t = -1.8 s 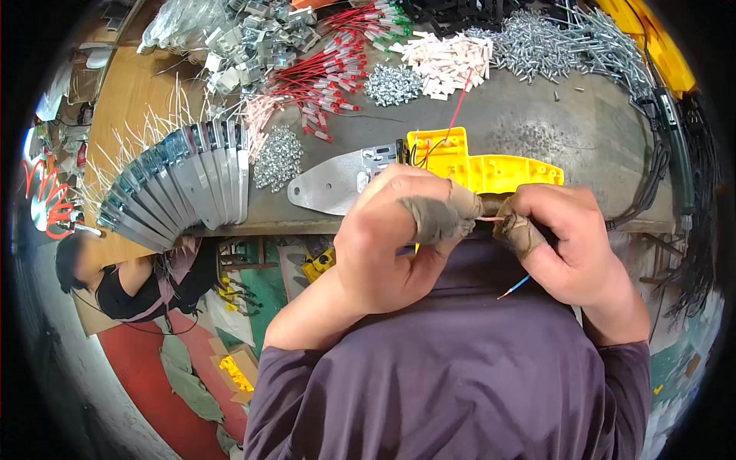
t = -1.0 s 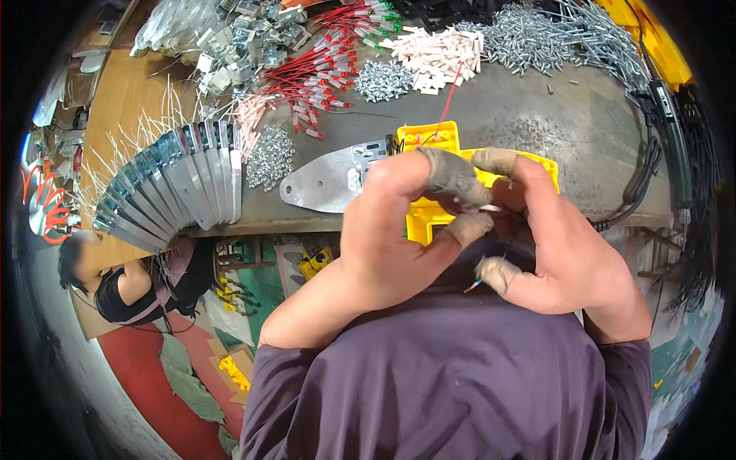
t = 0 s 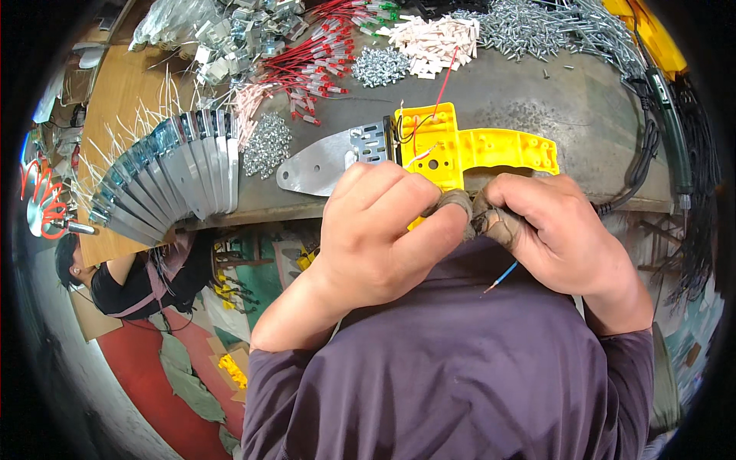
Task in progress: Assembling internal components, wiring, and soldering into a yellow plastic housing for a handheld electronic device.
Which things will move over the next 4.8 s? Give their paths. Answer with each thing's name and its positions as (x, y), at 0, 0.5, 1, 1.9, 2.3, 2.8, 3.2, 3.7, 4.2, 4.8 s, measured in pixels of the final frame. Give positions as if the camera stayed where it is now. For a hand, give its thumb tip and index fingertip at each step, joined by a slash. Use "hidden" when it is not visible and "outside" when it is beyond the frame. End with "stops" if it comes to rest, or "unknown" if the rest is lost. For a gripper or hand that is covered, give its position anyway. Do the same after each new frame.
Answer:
yellow plastic housing with metal blade: (425, 152) (425, 152) (425, 152) (425, 152) (425, 152) (425, 152) (425, 152) (414, 166) (423, 158) (423, 158)
black power cord: (619, 200) (636, 187) (604, 153) (574, 138) (580, 143) (594, 150) (596, 156) (603, 153) (610, 147) (598, 137)
white insulating sleeve: hidden hidden hidden hidden hidden hidden hidden (500, 142) (474, 125) hidden
left hand: (441, 228)/(447, 216) (384, 279)/(366, 247) (434, 175)/(414, 159) (423, 177)/(377, 113) (433, 183)/(403, 125) (421, 159)/(421, 132) (416, 157)/(415, 116) (421, 169)/(413, 131) (455, 79)/(442, 36) (464, 88)/(442, 41)
right hand: (482, 227)/(491, 213) (526, 181)/(526, 175) (486, 170)/(481, 154) (469, 163)/(460, 152) (466, 175)/(467, 165) (477, 161)/(468, 134) (465, 159)/(461, 136) (499, 147)/(486, 123) (492, 122)/(488, 95) (490, 118)/(494, 106)

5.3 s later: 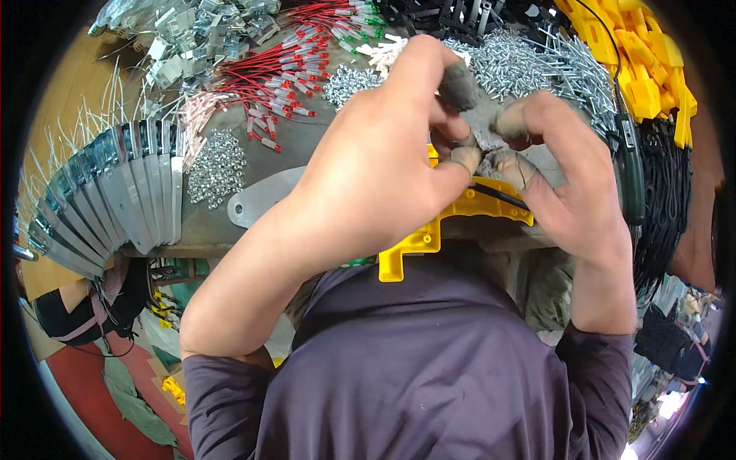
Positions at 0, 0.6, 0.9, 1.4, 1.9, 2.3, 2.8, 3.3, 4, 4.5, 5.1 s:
black power cord: (512, 200) (518, 205) (530, 178) (506, 178) (527, 167) (493, 164) (529, 173) (551, 217) (557, 211) stops
soldering iron: hidden hidden hidden hidden hidden hidden hidden hidden outside (572, 3) (656, 175)
thin solder wire: hidden hidden hidden hidden hidden hidden hidden hidden hidden (342, 116) (379, 117)
left hand: (451, 159)/(444, 91) (456, 167)/(470, 118) (432, 143)/(460, 113) (457, 158)/(442, 99) (445, 151)/(446, 100) (446, 144)/(455, 97) (455, 144)/(486, 114) (431, 148)/(437, 94) (302, 120)/(316, 103) (320, 117)/(338, 92) (358, 148)/(346, 97)
right hand: (517, 158)/(516, 122) (496, 156)/(493, 137) (498, 138)/(498, 118) (500, 166)/(492, 149) (510, 141)/(501, 129) (496, 155)/(485, 146) (494, 167)/(493, 142) (538, 231)/(543, 204) (472, 40)/(461, 25) unknown

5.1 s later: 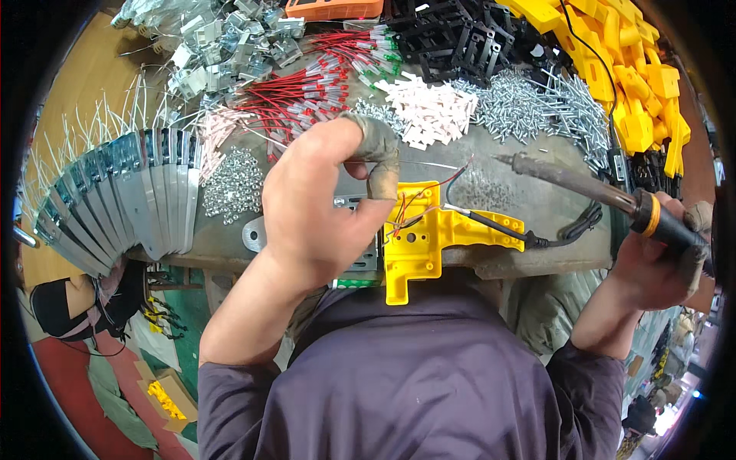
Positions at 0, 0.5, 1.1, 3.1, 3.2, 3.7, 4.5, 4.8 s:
soldering iron: (638, 209) (619, 204) (624, 207) (582, 250) (585, 250) (578, 256) stops
thin solder wire: (403, 162) (421, 158) (415, 158) (406, 202) (388, 204) (393, 213) (402, 212) (347, 175)
left hand: (374, 181)/(372, 138) (393, 178)/(391, 149) (391, 176)/(383, 146) (371, 211)/(367, 184) (359, 217)/(347, 191) (355, 226)/(341, 202) (366, 223)/(362, 206) (337, 196)/(332, 177)
right hand: (704, 268)/(691, 210) (683, 247)/(671, 198) (687, 255)/(677, 197) (652, 296)/(646, 238) (649, 298)/(645, 243) (647, 296)/(639, 251) (636, 309)/(638, 263) (638, 304)/(636, 263)

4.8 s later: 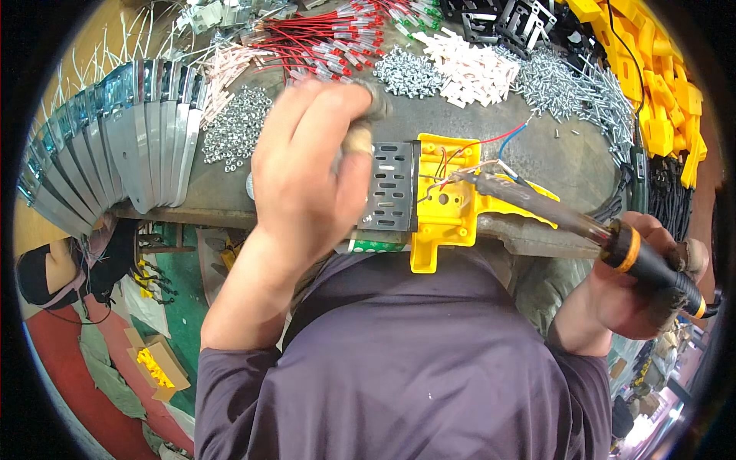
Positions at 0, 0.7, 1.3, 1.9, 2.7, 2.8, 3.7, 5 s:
black power cord: (606, 209) (606, 209) (606, 209) (642, 225) (618, 223) (618, 221) (560, 246) (560, 246)
thin solder wire: (374, 124) hidden hidden (334, 123) stops
white insulating sleeve: (507, 169) (507, 169) (507, 169) (496, 184) (481, 202) (483, 198) (456, 227) (456, 227)
left hand: (368, 141)/(371, 115) (443, 172)/(444, 156) (441, 162)/(435, 159) (489, 219)/(504, 214) (443, 210)/(453, 195) (446, 211)/(456, 199) (434, 167)/(422, 129) (423, 161)/(423, 134)

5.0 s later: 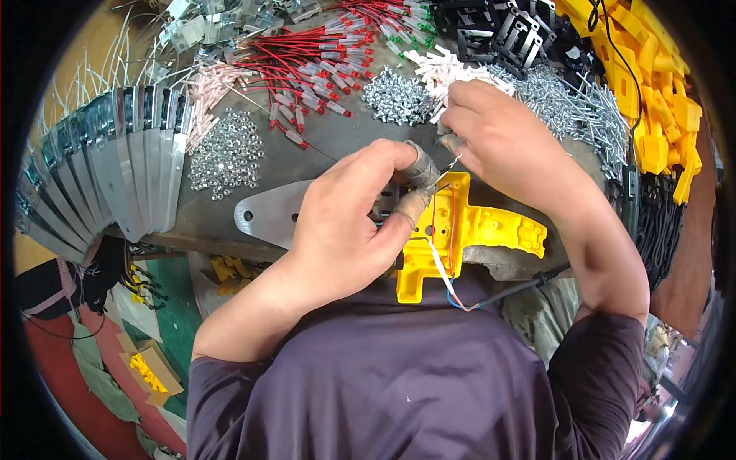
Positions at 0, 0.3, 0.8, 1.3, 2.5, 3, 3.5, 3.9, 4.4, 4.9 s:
white insulating sleeve: hidden hidden hidden hidden (482, 150) (480, 156) (478, 164) (465, 172) (448, 183) (443, 193)
left hand: (409, 194)/(409, 169) (408, 196)/(407, 167) (406, 193)/(408, 166) (408, 197)/(407, 169) (403, 194)/(410, 170) (399, 194)/(406, 172) (404, 197)/(414, 177) (407, 199)/(412, 169) (420, 210)/(404, 149) (407, 208)/(393, 133)
right hand: (465, 141)/(458, 127) (462, 133)/(460, 116) (457, 133)/(447, 120) (447, 131)/(446, 116) (500, 149)/(488, 130) (503, 155)/(501, 137) (490, 169)/(477, 149) (465, 193)/(448, 172) (491, 150)/(489, 137) (494, 141)/(490, 115)

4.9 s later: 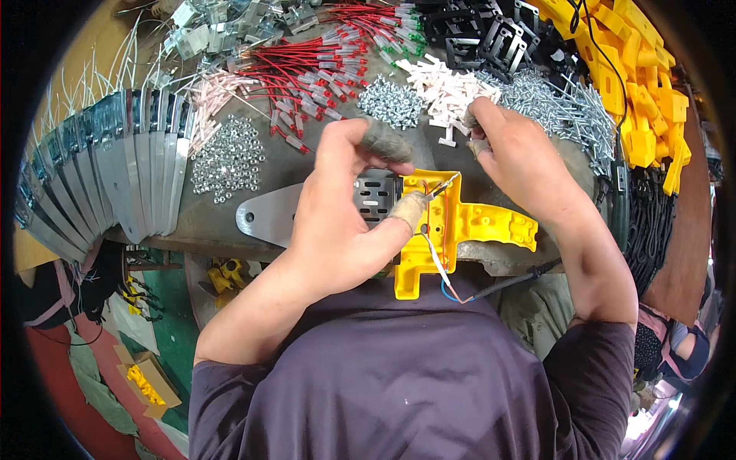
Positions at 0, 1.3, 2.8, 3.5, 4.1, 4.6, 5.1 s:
yellow plastic housing with metal blade: (425, 223) (438, 203) (437, 224) stops
black power cord: (536, 271) (536, 271) (599, 210) (608, 191) (598, 206) (604, 215) (608, 217)
white insulating sleeve: (438, 190) hidden hidden hidden hidden hidden (416, 188)
white insulating sleeve: hidden hidden hidden (501, 162) (477, 163) (453, 150) (428, 137)
left hand: (405, 206)/(390, 135) (456, 232)/(470, 227) (437, 176)/(453, 129) (436, 177)/(448, 134) (434, 174)/(453, 132) (454, 193)/(463, 141) outside
right hand: (486, 143)/(481, 118) (522, 216)/(524, 202) (501, 174)/(499, 157) (511, 173)/(510, 152) (495, 169)/(501, 150) (501, 188)/(506, 156) (531, 198)/(529, 181)

